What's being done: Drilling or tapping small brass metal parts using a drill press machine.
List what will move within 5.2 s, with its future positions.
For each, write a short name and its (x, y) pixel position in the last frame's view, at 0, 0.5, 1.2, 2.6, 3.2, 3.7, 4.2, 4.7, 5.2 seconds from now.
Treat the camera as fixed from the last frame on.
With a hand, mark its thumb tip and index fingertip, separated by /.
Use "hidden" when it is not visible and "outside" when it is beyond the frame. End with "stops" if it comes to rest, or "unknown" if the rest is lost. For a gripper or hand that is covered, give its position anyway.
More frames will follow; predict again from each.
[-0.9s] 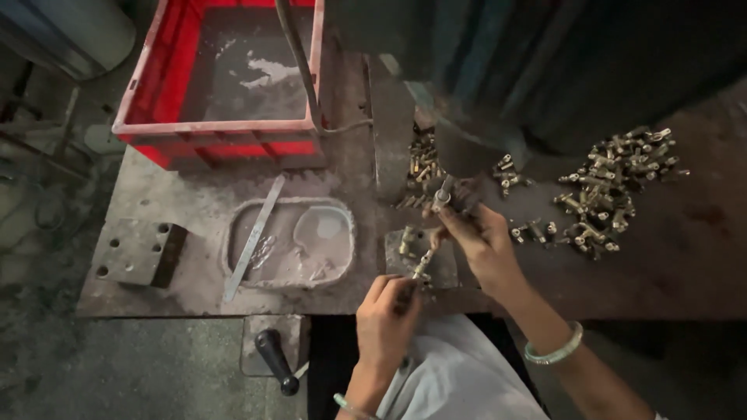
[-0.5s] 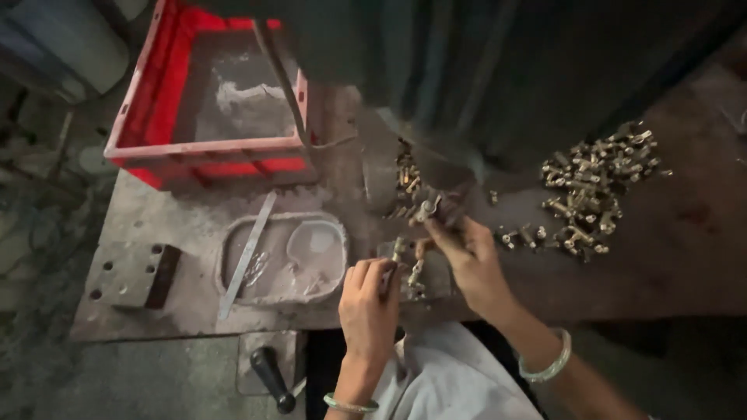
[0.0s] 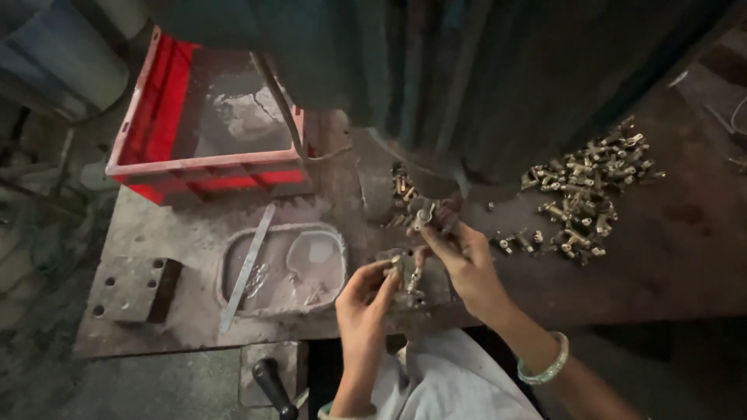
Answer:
dark rag: (442, 216) (440, 214) (443, 248) (437, 246) (442, 229) (439, 222) (435, 214) (437, 207) (441, 214)
brass valve body: (424, 217) (421, 215) hidden (397, 257) stops
brass valve body: (398, 268) (395, 291) (424, 240) (411, 228) (410, 229) (409, 231) (417, 217) stops
brass valve body: (414, 281) (414, 281) (414, 281) hidden (478, 309) (432, 289) (428, 282) (424, 275) (420, 287)
left hand: (394, 275)/(393, 265) (392, 302)/(381, 279) (392, 263)/(395, 240) (472, 283)/(470, 259) (472, 298)/(477, 288) (433, 309)/(449, 279) (443, 280)/(446, 258) (441, 282)/(427, 263) (438, 324)/(452, 313)
right hand: (428, 229)/(417, 227) (427, 231)/(416, 227) (437, 268)/(435, 256) (421, 249)/(420, 230) (421, 238)/(418, 231) (426, 239)/(412, 228) (427, 231)/(411, 222) stops

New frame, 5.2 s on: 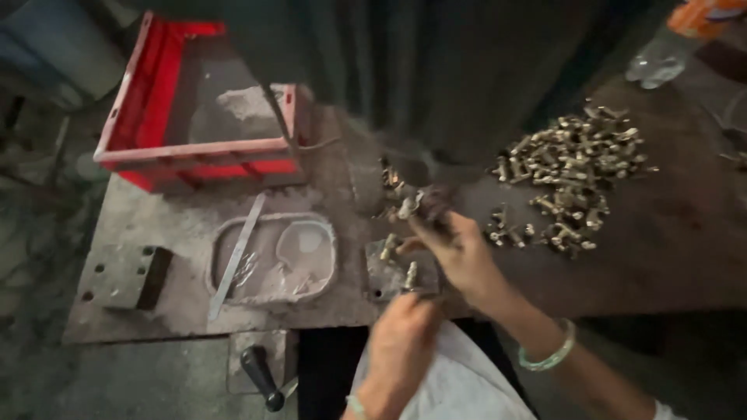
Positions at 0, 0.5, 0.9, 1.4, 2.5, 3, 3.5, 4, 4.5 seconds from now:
dark rag: (432, 204) (431, 207) (431, 201) (433, 201) (432, 206) (430, 202) (435, 199) (436, 215) (439, 312)
brass valve body: (389, 247) (389, 247) (389, 247) (389, 247) (391, 268) (387, 275) (391, 291) (401, 207) (416, 308)
brass valve body: (410, 207) (411, 207) (414, 203) (413, 204) (413, 208) (412, 204) (414, 201) (403, 229) (392, 254)
small brass plug: hidden (320, 280) (334, 268) (406, 297) hidden hidden hidden hidden hidden
left hand: (428, 315)/(442, 303) (314, 281)/(317, 272) (322, 281)/(324, 273) (406, 306)/(398, 299) (398, 279)/(390, 258) (392, 291)/(380, 266) (388, 305)/(377, 279) (396, 250)/(392, 211) (398, 320)/(400, 303)
right hand: (418, 220)/(408, 210) (419, 220)/(409, 213) (416, 221)/(406, 212) (415, 219)/(404, 213) (419, 219)/(408, 214) (419, 218)/(408, 214) (417, 220)/(406, 214) (421, 233)/(411, 220) (439, 339)/(443, 322)

